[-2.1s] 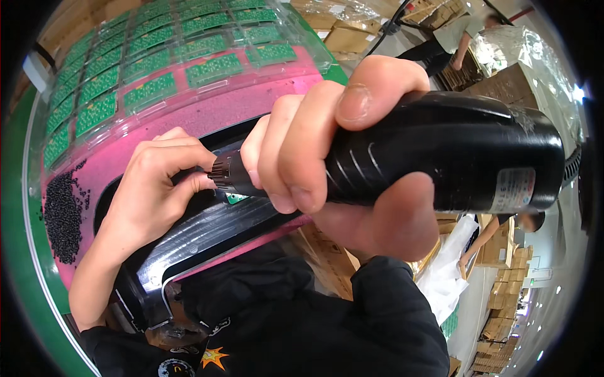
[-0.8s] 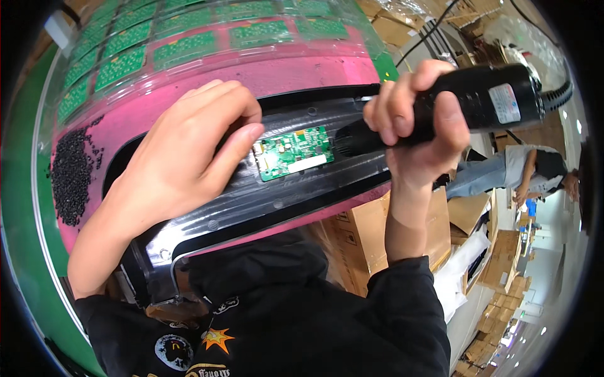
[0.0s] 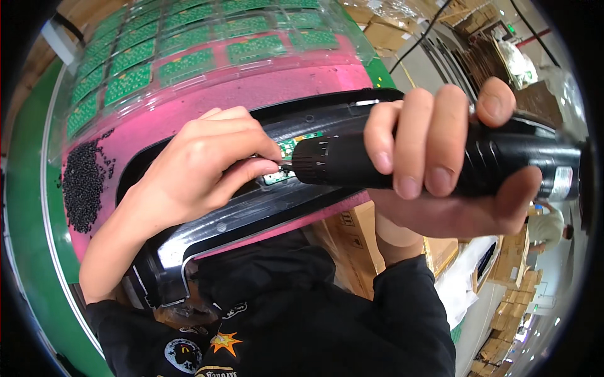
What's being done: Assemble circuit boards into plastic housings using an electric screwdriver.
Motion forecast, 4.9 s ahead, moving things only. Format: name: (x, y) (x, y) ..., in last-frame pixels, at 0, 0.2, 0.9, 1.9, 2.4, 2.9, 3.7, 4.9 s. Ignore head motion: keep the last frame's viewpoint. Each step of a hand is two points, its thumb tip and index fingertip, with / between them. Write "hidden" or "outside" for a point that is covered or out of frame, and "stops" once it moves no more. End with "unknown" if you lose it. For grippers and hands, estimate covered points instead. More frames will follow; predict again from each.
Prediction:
black electric screwdriver: (439, 158) (432, 159) (402, 134) (307, 106) (318, 114) (332, 57) (326, 74) (326, 74)
black plastic housing with circuit board: (288, 184) (288, 184) (288, 184) (288, 184) (288, 184) (288, 184) (292, 171) hidden
left hand: (267, 170)/(265, 156) (268, 171)/(265, 158) (234, 128)/(253, 111) unknown
right hand: (535, 203)/(511, 102) (542, 216)/(520, 111) (437, 133)/(364, 87) (249, 154)/(246, 111) (296, 145)/(299, 121) (376, 49)/(372, 51) (367, 199)/(352, 230) (332, 166)/(331, 200)

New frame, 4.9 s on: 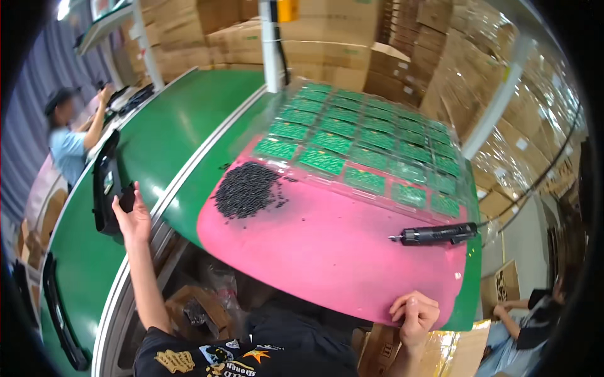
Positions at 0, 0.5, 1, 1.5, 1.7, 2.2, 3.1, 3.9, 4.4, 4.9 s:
black plastic housing with circuit board: (108, 184) (167, 185) stops
small black screw: hidden hidden hidden hidden hidden (305, 218) (305, 218) (305, 218) (306, 214) (308, 205)
left hand: (116, 196)/(131, 185) (343, 228)/(347, 223) (334, 209)/(342, 198) (291, 197)/(294, 188) (279, 208)/(287, 189) (274, 204)/(282, 195) (290, 189)/(289, 185) (298, 210)/(304, 203) (297, 220)/(302, 212) (304, 202)/(305, 195)
right hand: (413, 294)/(397, 317) (381, 222)/(387, 227) (367, 222)/(373, 210) (369, 226)/(375, 213) (380, 231)/(384, 220) (383, 237)/(383, 226) (389, 235)/(389, 226) stops

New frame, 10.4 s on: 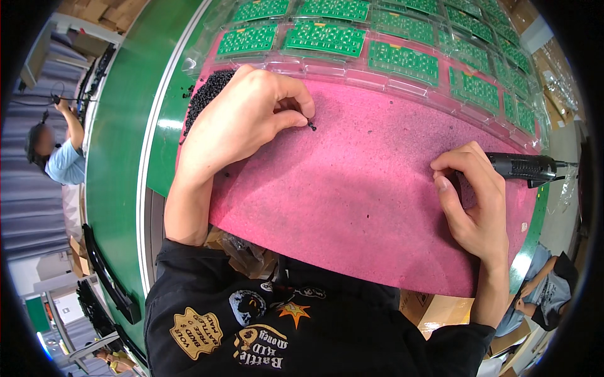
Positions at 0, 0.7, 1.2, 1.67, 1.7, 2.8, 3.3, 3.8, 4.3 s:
left hand: (302, 121)/(306, 109) (302, 124)/(307, 112) (303, 123)/(308, 110) (309, 136)/(321, 114) (309, 135)/(321, 114) (307, 116)/(316, 102) (312, 118)/(322, 106) (312, 120)/(327, 109) (318, 107)/(325, 103)

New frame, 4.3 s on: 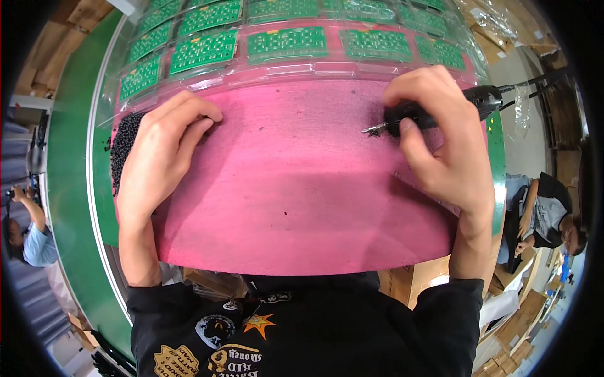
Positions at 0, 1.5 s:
right hand: (413, 123)/(401, 99) (392, 137)/(390, 121)

